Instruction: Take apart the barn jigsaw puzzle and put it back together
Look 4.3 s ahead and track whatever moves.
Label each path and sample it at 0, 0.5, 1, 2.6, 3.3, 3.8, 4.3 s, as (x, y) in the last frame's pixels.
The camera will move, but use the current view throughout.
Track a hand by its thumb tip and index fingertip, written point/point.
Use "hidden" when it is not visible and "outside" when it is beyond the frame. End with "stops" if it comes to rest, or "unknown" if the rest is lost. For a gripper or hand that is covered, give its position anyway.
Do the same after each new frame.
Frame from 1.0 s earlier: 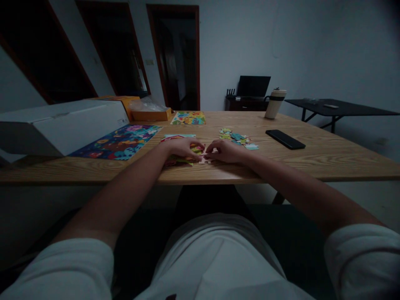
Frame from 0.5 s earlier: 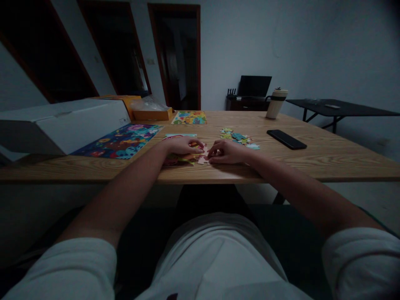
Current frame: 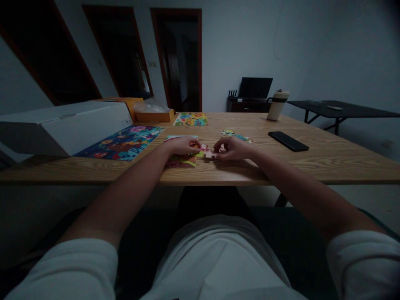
pink spotted puzzle piece: (210, 154) (214, 145) (209, 144) (213, 149) (215, 146) stops
left hand: (201, 152)/(201, 148) (202, 151)/(202, 147) (198, 147)/(202, 140) (208, 153)/(211, 152) (210, 154)/(213, 148) (213, 158)/(214, 151) (205, 146)/(203, 141)
right hand: (217, 157)/(215, 152) (219, 146)/(221, 145) (213, 147)/(210, 142) (219, 149)/(218, 148) (236, 124)/(233, 125) (249, 141)/(249, 136) (252, 144)/(252, 144)

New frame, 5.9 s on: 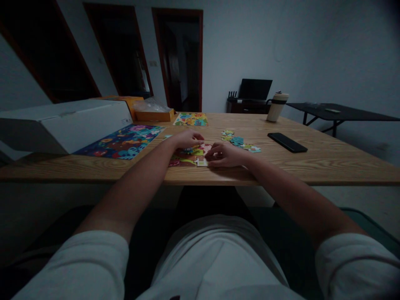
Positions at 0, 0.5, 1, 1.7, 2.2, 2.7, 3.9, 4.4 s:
cream and pink edge puzzle piece: (202, 163) (200, 162) (200, 162) (200, 163) (198, 162) (196, 161) (225, 158) (227, 161)
left hand: (204, 143)/(203, 141) (205, 144)/(205, 143) (205, 144)/(204, 143) (205, 145)/(205, 144) (203, 147)/(204, 145) (195, 165)/(197, 158) (221, 162)/(218, 153) (223, 159)/(222, 156)
right hand: (210, 165)/(206, 160) (209, 164)/(204, 160) (209, 165)/(203, 160) (208, 163)/(203, 161) (206, 164)/(202, 160) (206, 166)/(196, 163) (234, 155)/(228, 150) (234, 164)/(231, 159)

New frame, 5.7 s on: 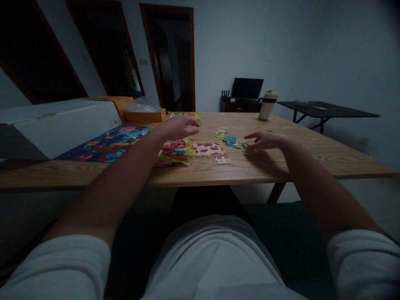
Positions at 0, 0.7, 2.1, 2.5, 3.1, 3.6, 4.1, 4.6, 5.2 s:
yellow-green puzzle piece: (219, 134) (219, 134) (219, 134) (218, 136) (190, 140) (194, 143) stops
left hand: (198, 132)/(198, 129) (191, 140)/(192, 137) (191, 141)/(192, 141) (188, 141)/(190, 139) (185, 142)/(191, 137) (185, 145)/(191, 145) (190, 151)/(193, 149) (193, 153)/(193, 151) (189, 141)/(190, 139)
right hand: (246, 150)/(244, 140) (243, 144)/(243, 138) (241, 125)/(244, 130) (219, 138)/(217, 130) (195, 145)/(194, 144) (202, 147)/(199, 147) (233, 122)/(229, 119) (241, 141)/(242, 142) (220, 140)/(221, 132)

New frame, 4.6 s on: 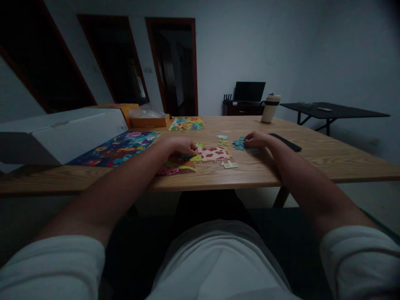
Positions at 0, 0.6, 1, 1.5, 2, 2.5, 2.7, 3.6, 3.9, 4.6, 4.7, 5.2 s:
green puzzle piece: (224, 143) (223, 143) (215, 148) (216, 146) (218, 145) (213, 146) (211, 146) stops
left hand: (196, 157)/(197, 155) (192, 145)/(193, 143) (195, 144)/(197, 143) (195, 144)/(197, 144) (195, 145)/(196, 145) (196, 146)/(197, 145) (196, 146)/(198, 146) (197, 147)/(198, 146) (205, 152)/(211, 150) (204, 151)/(207, 148) (205, 143)/(206, 130) (209, 150)/(209, 143)
right hand: (244, 144)/(245, 144) (223, 144)/(224, 136) (218, 142)/(216, 143) (226, 147)/(218, 147) (227, 147)/(219, 145) (218, 149)/(211, 148) (215, 148)/(212, 149) (209, 147)/(207, 148) (212, 147)/(208, 147) (219, 143)/(213, 142) (233, 126)/(229, 121) (256, 127)/(250, 125)

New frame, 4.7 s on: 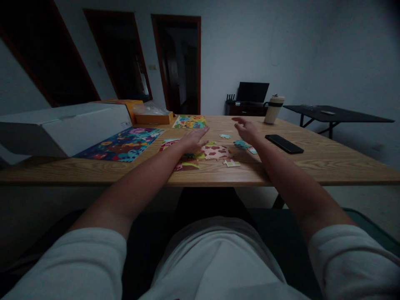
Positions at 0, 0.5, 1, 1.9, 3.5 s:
light green puzzle piece: (249, 146) (249, 146) (248, 143) (226, 128) (238, 129)
left hand: (207, 141)/(209, 129) (212, 148)/(211, 141) (190, 129)/(192, 130) (196, 134)/(198, 132) (196, 150)/(198, 143)
right hand: (236, 125)/(231, 120) (258, 127)/(253, 124) (242, 141)/(245, 132) (232, 130)/(226, 127) (240, 128)/(240, 126)

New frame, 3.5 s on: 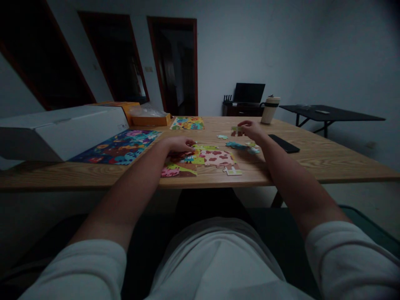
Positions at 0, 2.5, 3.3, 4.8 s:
light green puzzle piece: (236, 130) (222, 146) stops
right hand: (237, 129)/(238, 127) (224, 146)/(224, 147) (222, 145)/(219, 147) (246, 140)/(247, 139)

